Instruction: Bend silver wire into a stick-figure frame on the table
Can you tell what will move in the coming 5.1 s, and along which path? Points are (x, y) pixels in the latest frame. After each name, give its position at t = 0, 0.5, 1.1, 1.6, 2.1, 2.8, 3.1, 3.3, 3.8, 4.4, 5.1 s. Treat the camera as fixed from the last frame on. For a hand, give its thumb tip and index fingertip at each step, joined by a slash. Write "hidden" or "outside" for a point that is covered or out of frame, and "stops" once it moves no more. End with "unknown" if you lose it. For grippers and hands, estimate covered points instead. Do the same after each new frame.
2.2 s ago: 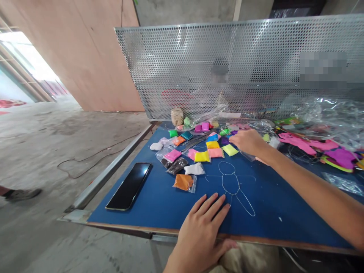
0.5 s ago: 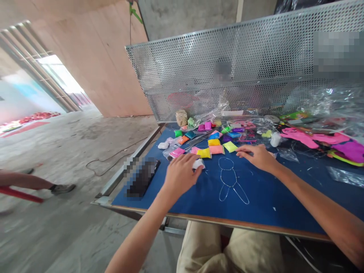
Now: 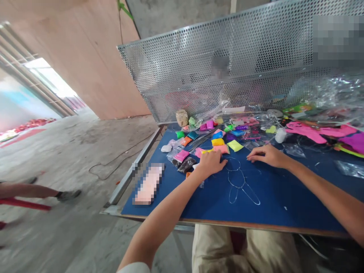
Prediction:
silver wire stick-figure frame: (237, 179) (233, 182) (232, 181) (232, 181) (232, 178) (230, 186) (229, 187) (226, 188) stops
loose silver wire strand: (249, 158) (251, 156) (254, 150) (243, 146) (241, 151) stops
left hand: (227, 162)/(220, 158) (225, 161)/(222, 160) (228, 157)/(229, 160) (228, 157)/(228, 157) (225, 154)/(225, 152) (232, 161)/(232, 157) (235, 166)/(233, 160) (233, 163)/(232, 161) (231, 161)/(231, 161) stops
right hand: (251, 159)/(248, 159) (251, 160)/(248, 161) (243, 158)/(240, 159) (238, 150)/(238, 153) (239, 153)/(237, 154) (237, 160)/(236, 155) (237, 160)/(238, 156) (237, 159)/(237, 160) (236, 162)/(234, 162) stops

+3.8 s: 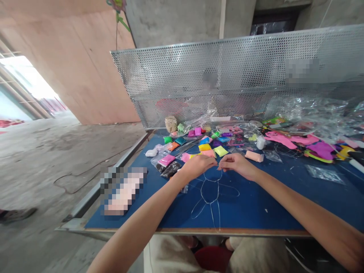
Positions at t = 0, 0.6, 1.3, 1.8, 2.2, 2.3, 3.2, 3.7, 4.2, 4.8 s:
left hand: (215, 165)/(216, 166) (215, 165)/(215, 163) (214, 165)/(216, 164) (218, 173)/(217, 167) (219, 173)/(217, 169) (219, 172)/(217, 168) (217, 172)/(217, 166) (218, 173)/(216, 166) (219, 168)/(214, 165) (218, 163)/(218, 164)

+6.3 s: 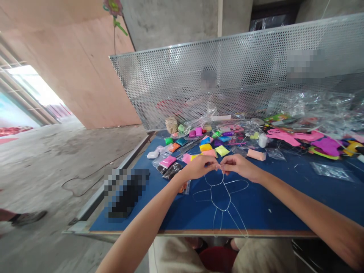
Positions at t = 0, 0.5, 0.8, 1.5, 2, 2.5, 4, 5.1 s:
silver wire stick-figure frame: (220, 196) (220, 196) (219, 194) (218, 188) (219, 189) (222, 189) (225, 191) (225, 189)
left hand: (219, 167)/(218, 170) (219, 166)/(217, 170) (220, 166)/(220, 162) (213, 164)/(222, 160) (215, 163)/(217, 163) (218, 164)/(219, 168) (217, 166)/(219, 165) (220, 161)/(220, 159)

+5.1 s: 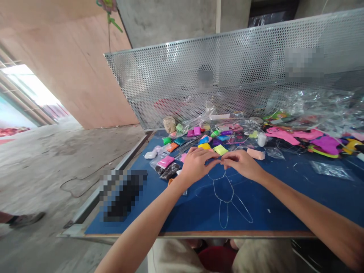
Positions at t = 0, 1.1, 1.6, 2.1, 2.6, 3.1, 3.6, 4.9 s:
silver wire stick-figure frame: (224, 190) (226, 191) (228, 195) (224, 188) (223, 185) (209, 186) (219, 178) (197, 180)
loose silver wire strand: (224, 157) (224, 159) (224, 160) (228, 156) (224, 157) (221, 157) (225, 153) (222, 168)
left hand: (219, 161)/(219, 159) (216, 163)/(220, 161) (213, 164)/(219, 164) (219, 160)/(220, 161) (217, 153)/(217, 160) (217, 155)/(212, 161) (214, 150)/(214, 158) (210, 152)/(210, 160)
right hand: (222, 162)/(222, 168) (222, 162)/(223, 168) (220, 164)/(221, 168) (224, 161)/(223, 165) (224, 157)/(223, 162) (224, 159)/(221, 161) (226, 151)/(224, 153) (231, 165)/(231, 167)

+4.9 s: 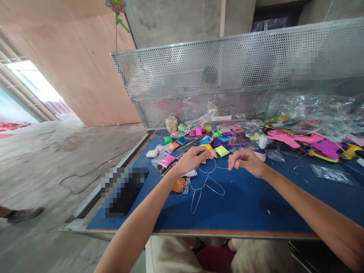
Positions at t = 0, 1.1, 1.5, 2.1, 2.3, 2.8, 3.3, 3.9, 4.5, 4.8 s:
silver wire stick-figure frame: (198, 179) (202, 179) (205, 177) (216, 185) (218, 185) (216, 189) (218, 188) stops
loose silver wire strand: (224, 168) (221, 162) (219, 159) (224, 154) (225, 153) (221, 161) (225, 159) (224, 160) (226, 157) (225, 157)
left hand: (212, 152)/(211, 160) (218, 159)/(217, 163) (214, 150)/(213, 156) (213, 156)/(214, 159) (213, 157)/(213, 159) (218, 158)/(219, 166) (222, 163)/(224, 170) (224, 163)/(226, 169) (221, 157)/(224, 166) (220, 158)/(223, 166)
right hand: (233, 166)/(232, 168) (225, 164)/(222, 163) (223, 159)/(217, 157) (232, 156)/(224, 153) (234, 152)/(224, 147) (233, 161)/(219, 163) (230, 158)/(224, 158) (230, 158)/(224, 160) (232, 150)/(225, 148) (232, 150)/(227, 151)

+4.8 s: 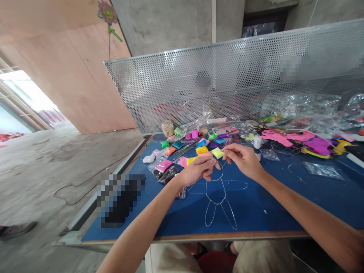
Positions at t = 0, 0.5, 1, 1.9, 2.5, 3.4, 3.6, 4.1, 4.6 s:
silver wire stick-figure frame: (216, 192) (210, 198) (219, 189) (220, 182) (212, 165) (219, 148) (217, 151) (214, 154) (216, 154)
loose silver wire strand: (221, 159) (219, 165) (218, 162) (216, 156) (217, 152) hidden hidden hidden hidden
left hand: (215, 161)/(218, 169) (217, 168)/(218, 176) (217, 162)/(216, 169) (210, 154)/(213, 155) (210, 153)/(210, 155) (207, 150)/(208, 150) (211, 150)/(217, 154) (199, 145)/(210, 146) (199, 150)/(215, 154)
right hand: (227, 152)/(222, 153) (228, 162)/(220, 166) (220, 162)/(219, 165) (223, 157)/(217, 155) (225, 153)/(222, 148) (237, 143)/(234, 141) (232, 152)/(229, 150) (228, 151)/(225, 150) (229, 151)/(226, 149)

